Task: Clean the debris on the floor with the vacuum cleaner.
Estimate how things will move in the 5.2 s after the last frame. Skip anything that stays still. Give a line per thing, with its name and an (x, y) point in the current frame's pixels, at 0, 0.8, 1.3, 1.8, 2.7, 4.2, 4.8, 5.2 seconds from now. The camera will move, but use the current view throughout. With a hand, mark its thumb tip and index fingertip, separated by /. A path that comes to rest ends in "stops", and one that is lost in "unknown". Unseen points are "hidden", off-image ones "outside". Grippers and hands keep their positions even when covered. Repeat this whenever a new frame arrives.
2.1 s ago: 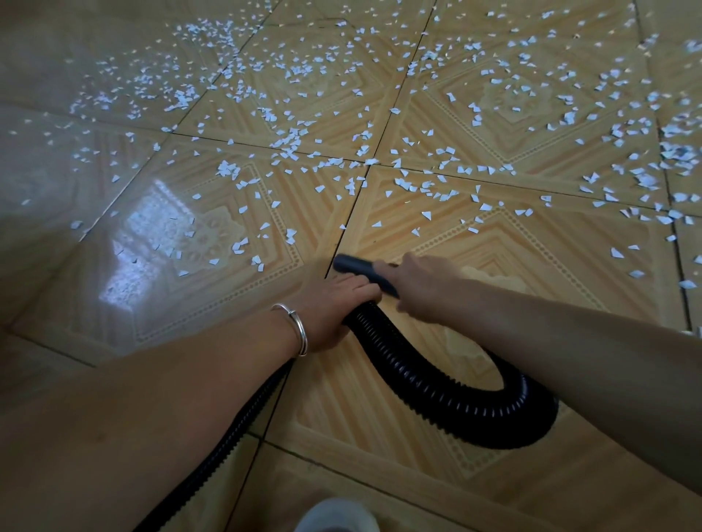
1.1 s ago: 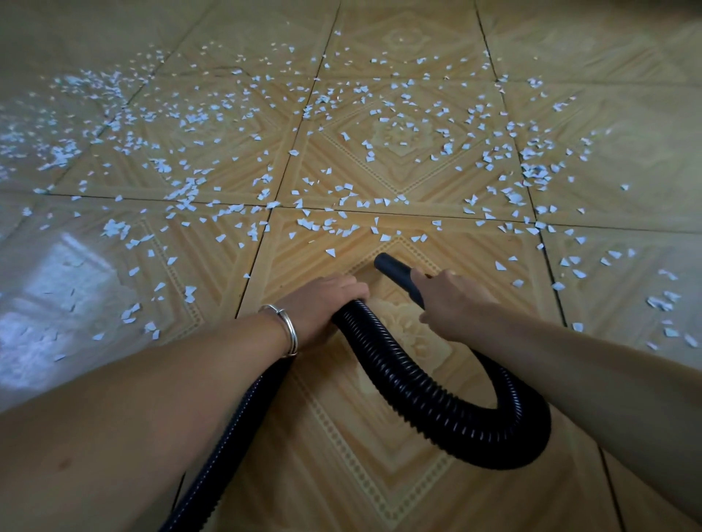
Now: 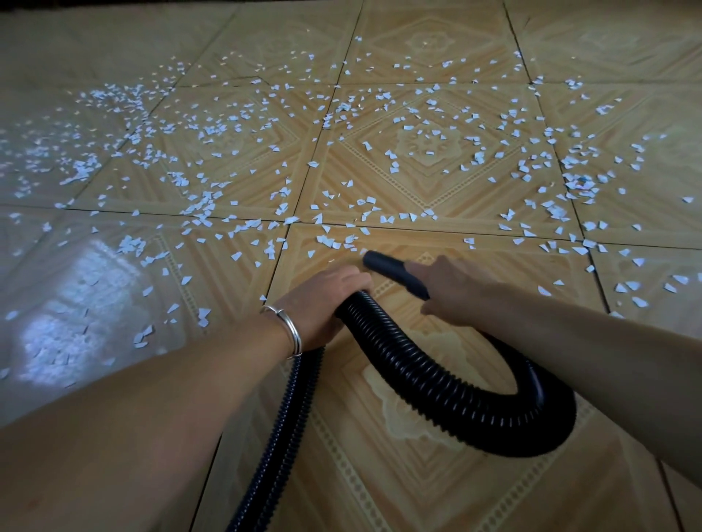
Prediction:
black ribbed vacuum hose with nozzle: (417, 375) (371, 349) (427, 375) (495, 398) (587, 378) (610, 408) outside (649, 528)
left hand: (342, 306)/(368, 293) (303, 291)/(327, 271) (347, 302)/(380, 284) (420, 305)/(453, 293) (513, 288)/(539, 278) (528, 308)/(557, 303) (573, 365)/(606, 368) (591, 368)/(626, 369)
right hand: (421, 302)/(410, 269) (366, 269)/(357, 243) (446, 299)/(442, 261) (535, 313)/(531, 278) (644, 306)/(645, 277) (644, 334)/(636, 296) (701, 473)/(691, 410) outside

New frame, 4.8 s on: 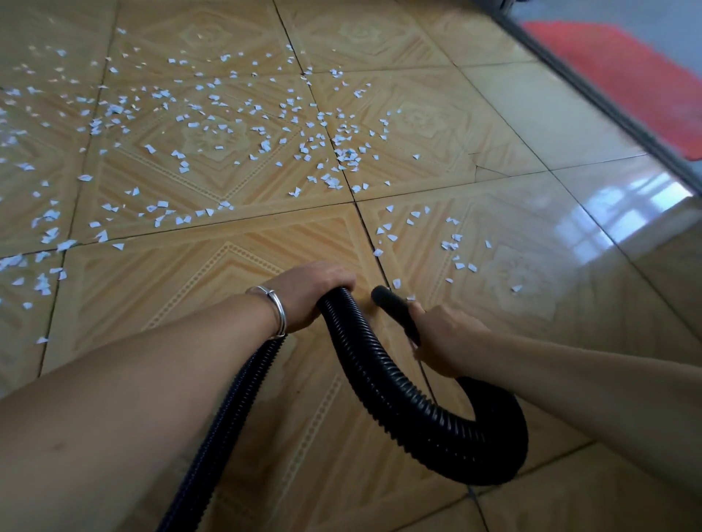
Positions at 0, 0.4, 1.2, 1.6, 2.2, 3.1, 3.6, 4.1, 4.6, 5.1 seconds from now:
black ribbed vacuum hose with nozzle: (386, 393) (394, 387) (401, 330) (409, 334) (446, 360) (462, 332) (498, 359) (490, 309) (444, 272) (409, 243)
left hand: (325, 297)/(345, 291) (338, 295)/(358, 287) (344, 268)/(362, 258) (358, 273)/(374, 268) (392, 278)/(409, 280) (407, 265)/(424, 268) (438, 281)/(455, 282) (422, 255)/(439, 254) (380, 221)/(395, 223) (330, 198)/(352, 197)
right hand: (416, 338)/(411, 301) (433, 330)/(431, 298) (435, 258)/(424, 244) (448, 284)/(439, 263) (495, 326)/(486, 303) (515, 294)/(507, 278) (553, 330)/(544, 314) (526, 282)/(527, 259) (456, 247)/(448, 218) (439, 221)/(434, 196)

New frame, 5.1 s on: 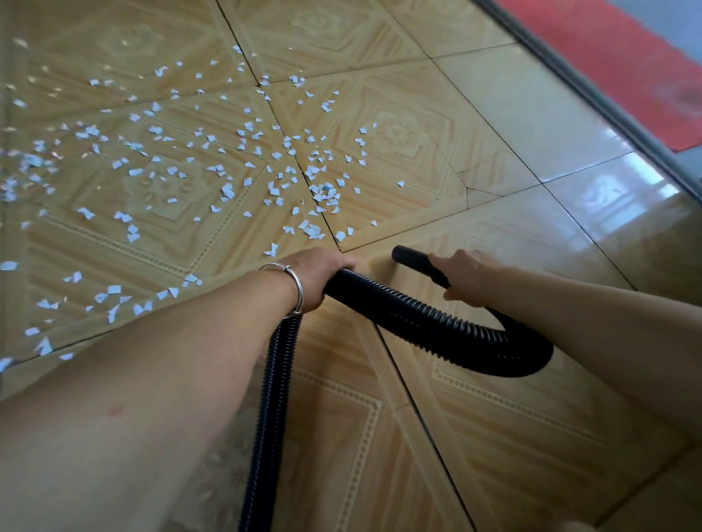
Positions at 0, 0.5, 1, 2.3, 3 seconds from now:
black ribbed vacuum hose with nozzle: (412, 322) (406, 285) (375, 288) (335, 270) (363, 293)
left hand: (316, 280)/(343, 282) (321, 263)/(344, 258) (300, 250)/(314, 241) (271, 237)/(267, 224) (289, 232)/(289, 234)
right hand: (441, 286)/(431, 252) (410, 242)/(386, 219) (369, 226)/(349, 214) (347, 221)/(332, 204) (359, 227)/(324, 200)

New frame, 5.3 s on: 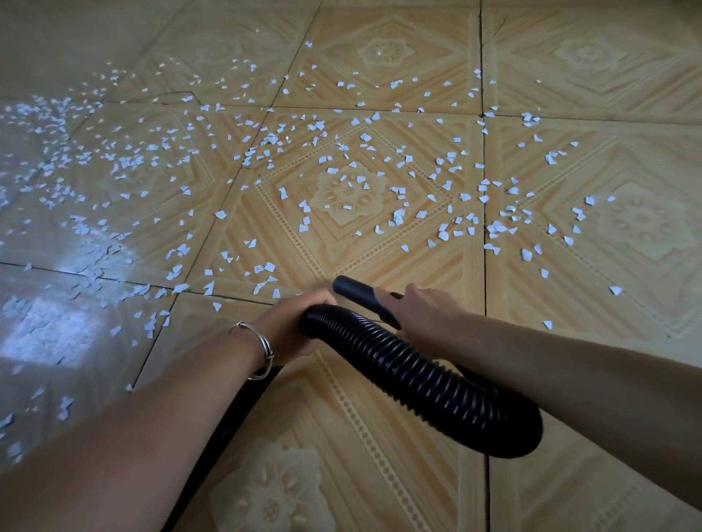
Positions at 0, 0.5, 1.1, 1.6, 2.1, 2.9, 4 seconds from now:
black ribbed vacuum hose with nozzle: (404, 373) (532, 412) (544, 357) (578, 404) (584, 335) (592, 268) (541, 278)
left hand: (317, 332)/(333, 325) (419, 350)/(441, 335) (450, 322)/(475, 302) (467, 330)/(496, 319) (471, 299)/(500, 286) (489, 236)/(509, 224) (447, 249)/(470, 237)
right hand: (394, 322)/(374, 281) (538, 372)/(528, 355) (589, 324)/(578, 305) (645, 377)/(629, 354) (677, 301)/(660, 279) (678, 232)/(648, 219) (580, 240)/(557, 224)

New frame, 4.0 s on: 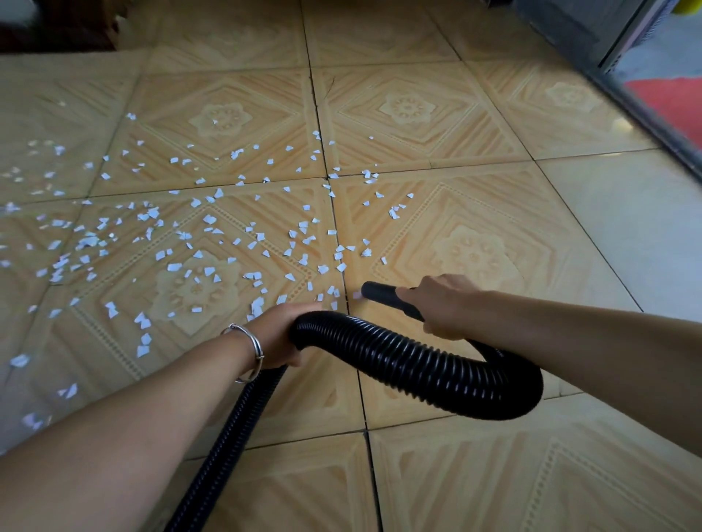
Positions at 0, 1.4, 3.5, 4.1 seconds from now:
black ribbed vacuum hose with nozzle: (395, 360) (340, 371) (316, 311) (303, 316)
left hand: (299, 354)/(317, 336) (276, 337)/(291, 333) (248, 307)/(262, 294) (232, 329)/(235, 306)
right hand: (421, 309)/(400, 292) (364, 310)/(344, 293) (330, 257)/(309, 246) (319, 259)/(298, 249)

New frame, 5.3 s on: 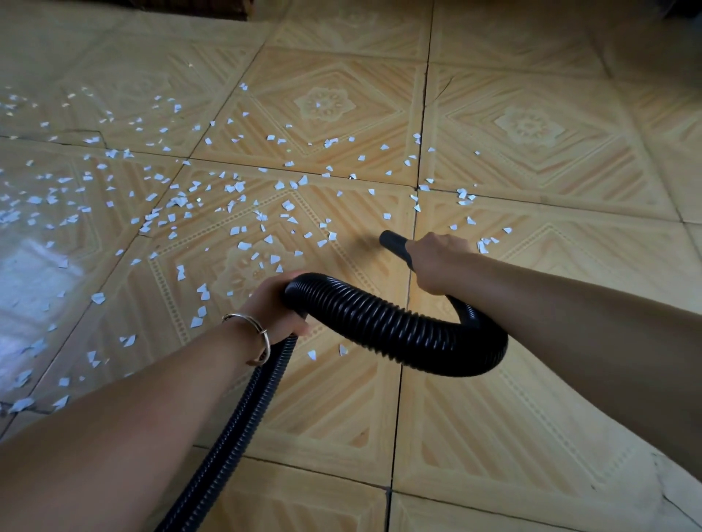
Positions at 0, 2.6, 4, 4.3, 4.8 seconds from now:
black ribbed vacuum hose with nozzle: (380, 327) (474, 286) (437, 205) (435, 198) (457, 258)
left hand: (310, 327)/(331, 305) (398, 262)/(412, 250) (386, 239)/(390, 224) (383, 238)/(386, 221) (384, 245)/(402, 224)
right hand: (426, 265)/(416, 252) (540, 242)/(524, 234) (504, 177)/(495, 161) (503, 164)/(494, 154) (478, 221)/(466, 199)

